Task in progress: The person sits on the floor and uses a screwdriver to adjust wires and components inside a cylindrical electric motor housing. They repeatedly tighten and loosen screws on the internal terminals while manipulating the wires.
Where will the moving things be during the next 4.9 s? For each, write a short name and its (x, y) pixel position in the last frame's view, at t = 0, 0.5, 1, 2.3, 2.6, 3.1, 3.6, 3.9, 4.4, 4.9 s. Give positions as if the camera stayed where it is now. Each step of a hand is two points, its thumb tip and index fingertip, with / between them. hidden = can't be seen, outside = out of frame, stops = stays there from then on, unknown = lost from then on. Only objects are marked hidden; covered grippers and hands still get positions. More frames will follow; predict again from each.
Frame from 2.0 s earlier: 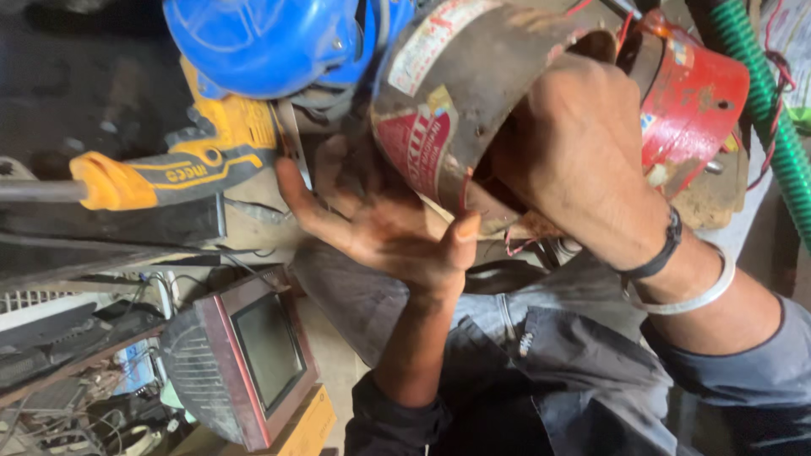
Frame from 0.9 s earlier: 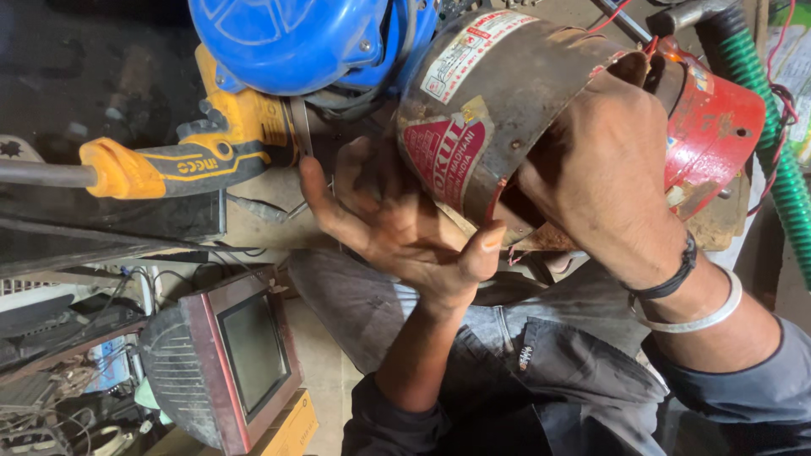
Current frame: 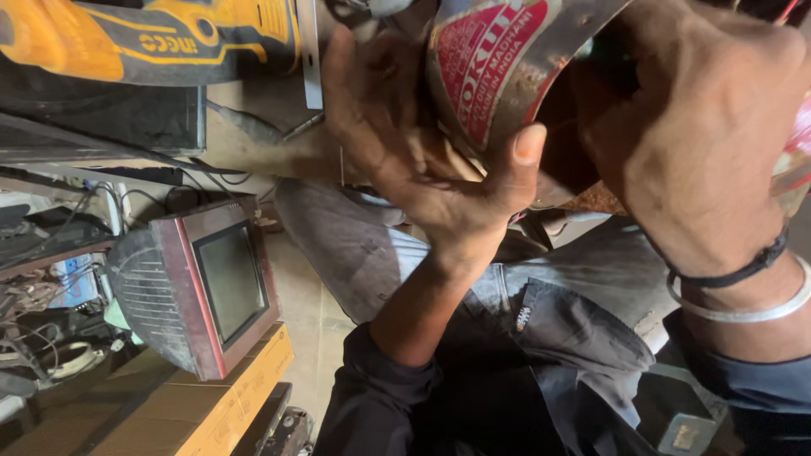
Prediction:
metal motor housing with red label: (532, 70) (539, 75) (544, 93) (574, 54) (562, 16) (571, 54) (587, 52) (599, 36) (609, 20) (611, 12)
green-handled screwdriver: (585, 48) (581, 52) (664, 110) (579, 150) (595, 84) hidden hidden hidden hidden hidden
left hand: (533, 139)/(345, 67) (528, 130)/(432, 61) (510, 102)/(443, 58) (539, 133)/(399, 28) (546, 162)/(375, 66) (546, 181)/(529, 94) (539, 156)/(461, 66) (542, 160)/(440, 62) (542, 184)/(417, 62) (542, 193)/(399, 60)
right hand: (610, 93)/(623, 76) (608, 87)/(613, 62) (650, 115)/(645, 94) (580, 148)/(569, 120) (592, 97)/(598, 37) (601, 123)/(617, 74) (607, 130)/(617, 86) (589, 115)/(615, 82) (588, 85)/(643, 13) (584, 94)/(625, 41)

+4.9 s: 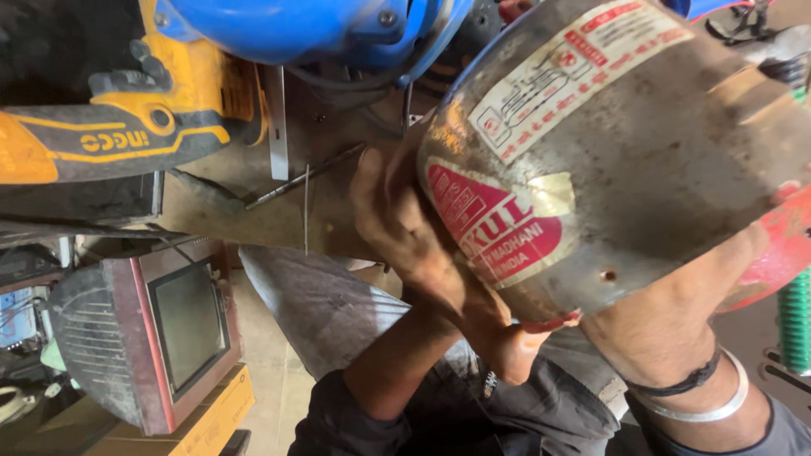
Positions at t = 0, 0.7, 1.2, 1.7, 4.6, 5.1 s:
metal motor housing with red label: (602, 155) (627, 149) (606, 178) (600, 189) (578, 190) (570, 179)
left hand: (523, 330)/(380, 163) (531, 346)/(384, 155) (487, 232)/(384, 110) (550, 252)/(464, 177) (567, 247)/(564, 244) (540, 243)/(535, 228)
right hand: (571, 206)/(614, 163) (558, 208)/(631, 130) (627, 208)/(668, 155) (630, 199)/(677, 161) unknown

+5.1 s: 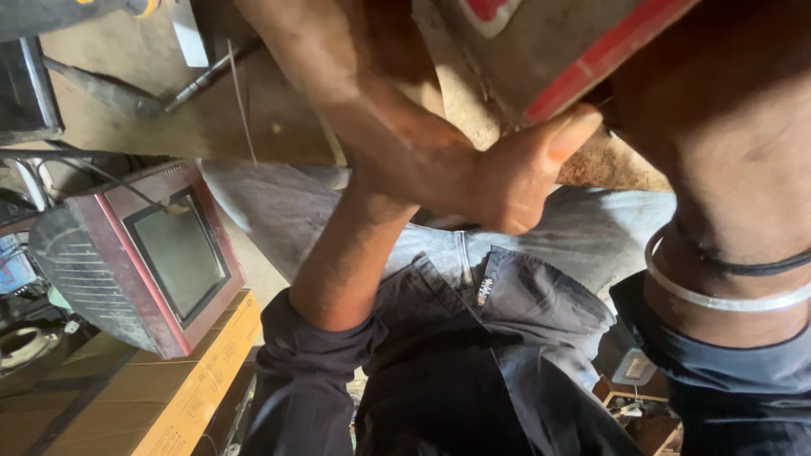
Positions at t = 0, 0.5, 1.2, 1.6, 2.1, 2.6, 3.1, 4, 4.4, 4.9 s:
metal motor housing with red label: (558, 41) (569, 24) outside outside outside outside (575, 11) (568, 43) (569, 31) outside
left hand: (528, 132)/(519, 112) (607, 102)/outside (561, 116)/outside (555, 103)/outside (518, 63)/outside outside outside outside outside (509, 66)/outside

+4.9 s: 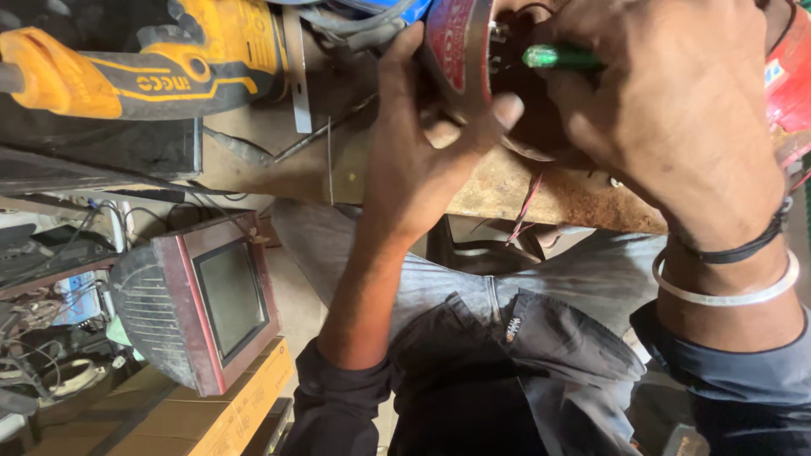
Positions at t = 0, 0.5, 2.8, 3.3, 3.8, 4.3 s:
metal motor housing with red label: (507, 63) (520, 65) (560, 96) (546, 86) (561, 76) (557, 71)
left hand: (508, 115)/(419, 21) (534, 180)/(424, 40) (552, 161)/(485, 60) (545, 149)/(471, 42) (566, 177)/(442, 25) (574, 171)/(452, 14)
right hand: (576, 78)/(572, 53) (635, 73)/(625, 38) unknown

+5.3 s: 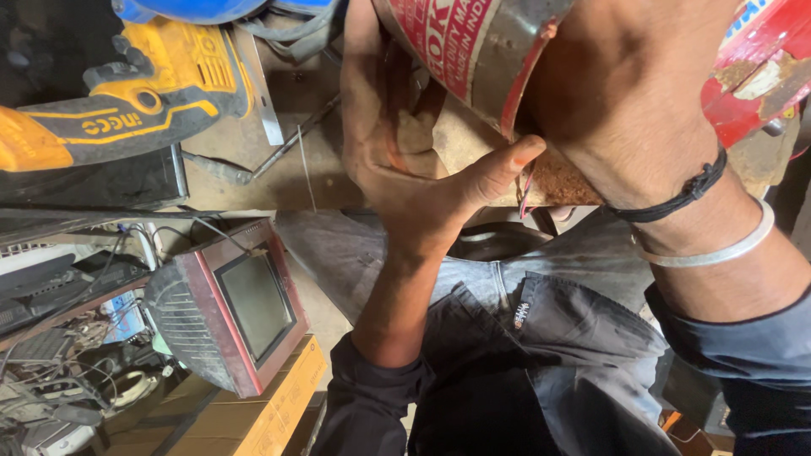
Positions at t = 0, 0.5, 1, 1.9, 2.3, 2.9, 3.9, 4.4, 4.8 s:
metal motor housing with red label: (479, 51) (471, 52) (479, 57) (456, 45) outside outside (467, 33) (472, 56) (460, 52)
left hand: (527, 158)/(377, 21) (519, 156)/(372, 23) (485, 147)/(362, 28) (492, 160)/(341, 26) (493, 168)/(352, 18) (485, 146)/outside (494, 111)/outside (491, 105)/outside (484, 108)/outside
right hand: (570, 68)/(574, 19) (576, 43)/(571, 18) unknown

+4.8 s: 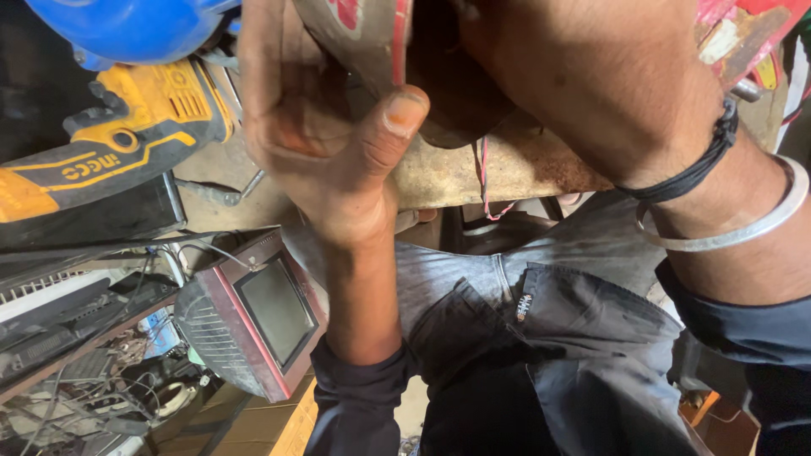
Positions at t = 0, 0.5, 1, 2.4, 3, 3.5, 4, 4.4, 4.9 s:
metal motor housing with red label: (387, 48) (386, 45) (383, 31) (383, 20) (391, 5) outside outside outside outside
green-handled screwdriver: hidden hidden hidden hidden (545, 39) (465, 29) (483, 29) (481, 17) (482, 17)
left hand: (414, 104)/outside (419, 108)/outside (427, 106)/outside (424, 105)/outside (423, 94)/outside (430, 111)/outside (418, 115)/outside stops

